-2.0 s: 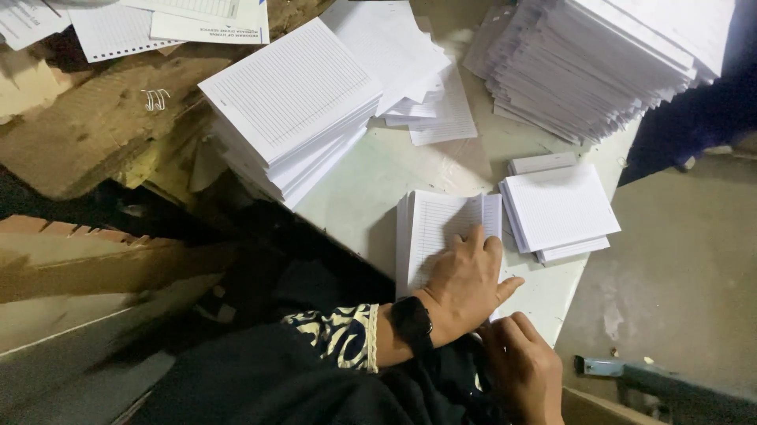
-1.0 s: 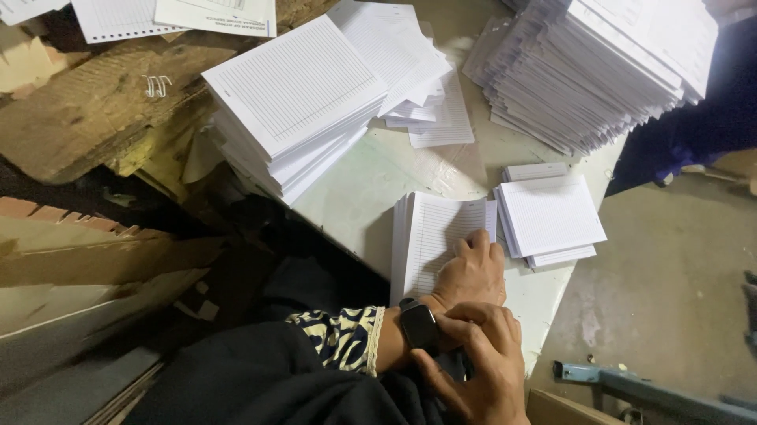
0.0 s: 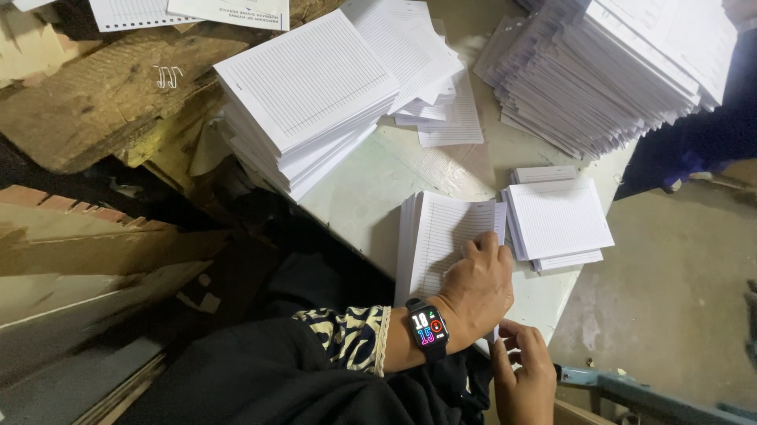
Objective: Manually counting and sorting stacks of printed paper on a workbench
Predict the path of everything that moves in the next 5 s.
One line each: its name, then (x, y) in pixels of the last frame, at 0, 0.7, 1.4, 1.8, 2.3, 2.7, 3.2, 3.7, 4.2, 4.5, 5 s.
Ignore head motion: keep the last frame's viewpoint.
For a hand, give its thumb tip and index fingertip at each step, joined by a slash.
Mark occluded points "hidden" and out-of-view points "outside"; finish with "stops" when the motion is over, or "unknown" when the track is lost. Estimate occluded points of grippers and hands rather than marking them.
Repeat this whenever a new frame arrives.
small stack of lined paper sheets: (452, 259) (451, 259) (457, 265) (471, 269) stops
left hand: (510, 283)/(489, 263) (509, 279)/(490, 262) (480, 270)/(471, 263) (513, 279)/(486, 268) (514, 285)/(483, 268) (510, 281)/(477, 269) (478, 265)/(470, 258) (509, 282)/(485, 256) (503, 274)/(479, 257) (477, 263)/(469, 237) (510, 279)/(486, 255)
right hand: (498, 339)/(497, 326) (503, 335)/(498, 334) (501, 337)/(497, 347) (485, 339)/(496, 348) (499, 344)/(493, 352) (499, 342)/(496, 350) (494, 340)/(504, 351) (492, 344)/(488, 352) (493, 343)/(493, 352) (494, 336)/(504, 348) (493, 341)/(491, 352)

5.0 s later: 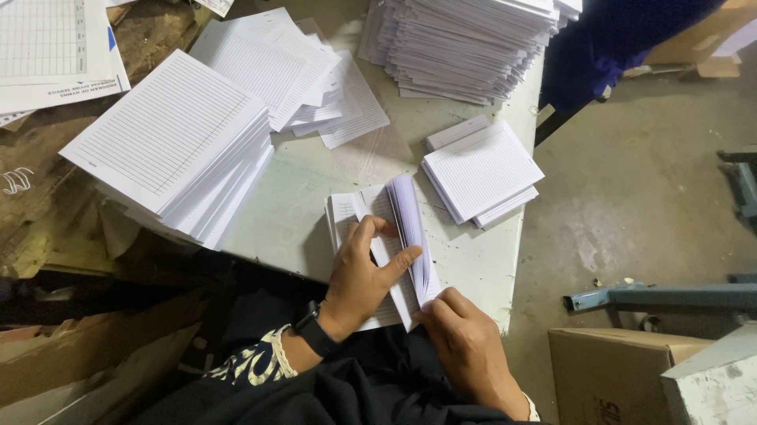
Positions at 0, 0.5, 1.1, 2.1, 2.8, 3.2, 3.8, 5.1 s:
left hand: (418, 251)/(393, 234) (401, 243)/(385, 232) (416, 249)/(392, 229) (386, 240)/(384, 209) (409, 243)/(385, 230) (391, 242)/(374, 223) (413, 247)/(389, 227) (410, 244)/(387, 228)
right hand: (426, 315)/(425, 325) (424, 312)/(431, 323) (421, 314)/(426, 326) (422, 312)/(434, 319) (422, 315)/(428, 329) (424, 310)/(441, 318) (425, 317)/(420, 329) (425, 317)/(422, 327)

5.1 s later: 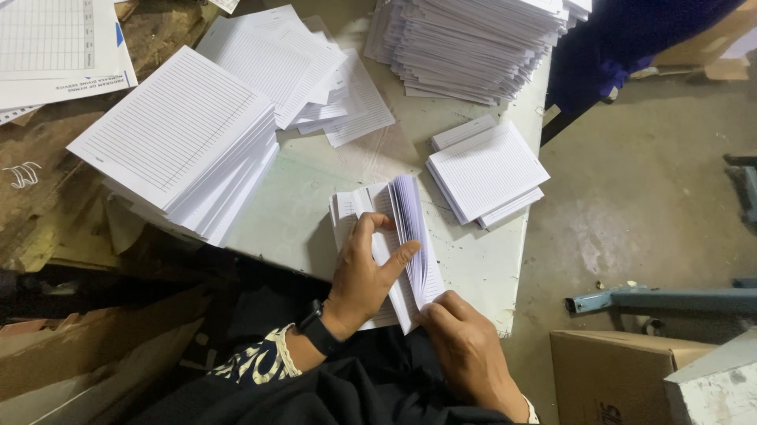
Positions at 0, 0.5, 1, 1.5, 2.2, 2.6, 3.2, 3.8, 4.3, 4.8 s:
left hand: (415, 244)/(391, 227) (401, 236)/(387, 230) (396, 238)/(396, 226) (412, 243)/(392, 229) (392, 247)/(371, 197) (396, 240)/(398, 219) (411, 243)/(392, 224) (388, 243)/(372, 214) (415, 247)/(393, 229) (413, 244)/(393, 232)
right hand: (429, 318)/(426, 327) (428, 318)/(428, 330) (422, 314)/(432, 327) (427, 317)/(422, 325) (434, 320)/(429, 330) (427, 313)/(440, 324) (430, 318)/(421, 326) (427, 312)/(445, 321) (432, 319)/(421, 329) (430, 323)/(418, 332)

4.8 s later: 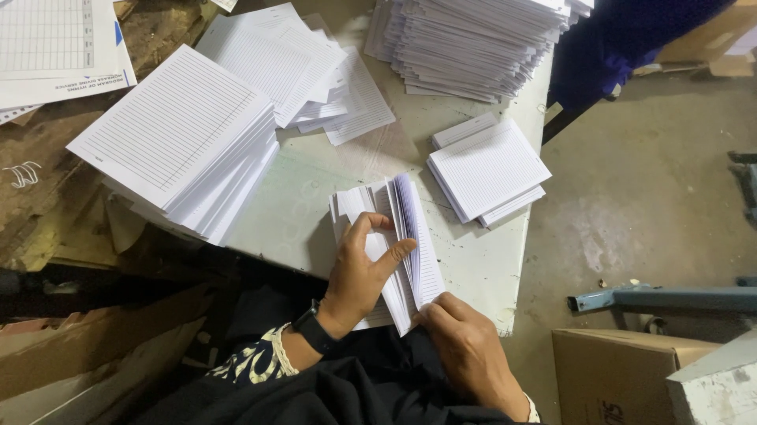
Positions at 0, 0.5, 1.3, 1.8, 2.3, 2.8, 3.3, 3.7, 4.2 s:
left hand: (412, 242)/(392, 230) (396, 239)/(385, 234) (410, 247)/(393, 227) (404, 243)/(388, 230) (397, 242)/(387, 240) (381, 242)/(383, 215) (406, 246)/(391, 235) (402, 243)/(390, 240) (385, 242)/(377, 248)
right hand: (429, 321)/(417, 331) (425, 312)/(440, 331) (427, 320)/(422, 326) (425, 319)/(420, 329) (427, 318)/(426, 331) (419, 315)/(430, 327) (424, 320)/(424, 329) (424, 319)/(421, 330) (429, 307)/(443, 316)

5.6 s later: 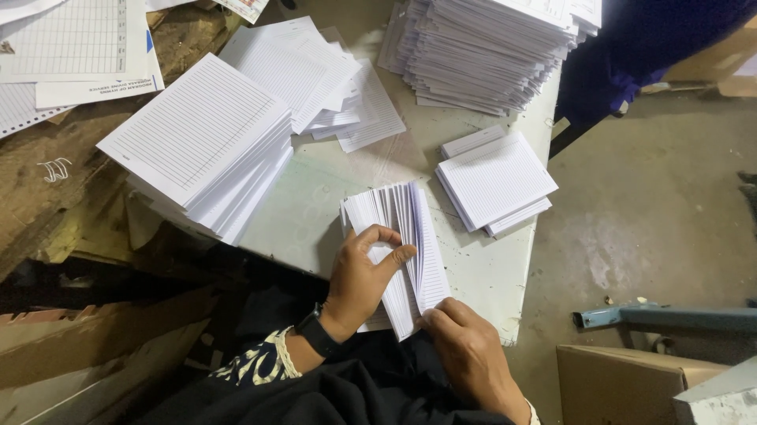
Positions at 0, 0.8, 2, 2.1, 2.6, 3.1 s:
left hand: (412, 248)/(399, 245) (413, 249)/(403, 246) (391, 252)/(401, 235) (393, 251)/(402, 234) (392, 251)/(407, 238) (421, 258)/(402, 253)
right hand: (431, 324)/(423, 329) (431, 325)/(423, 328) (436, 306)/(455, 320) (438, 303)/(448, 317) (425, 315)/(433, 324) (425, 321)/(426, 329)

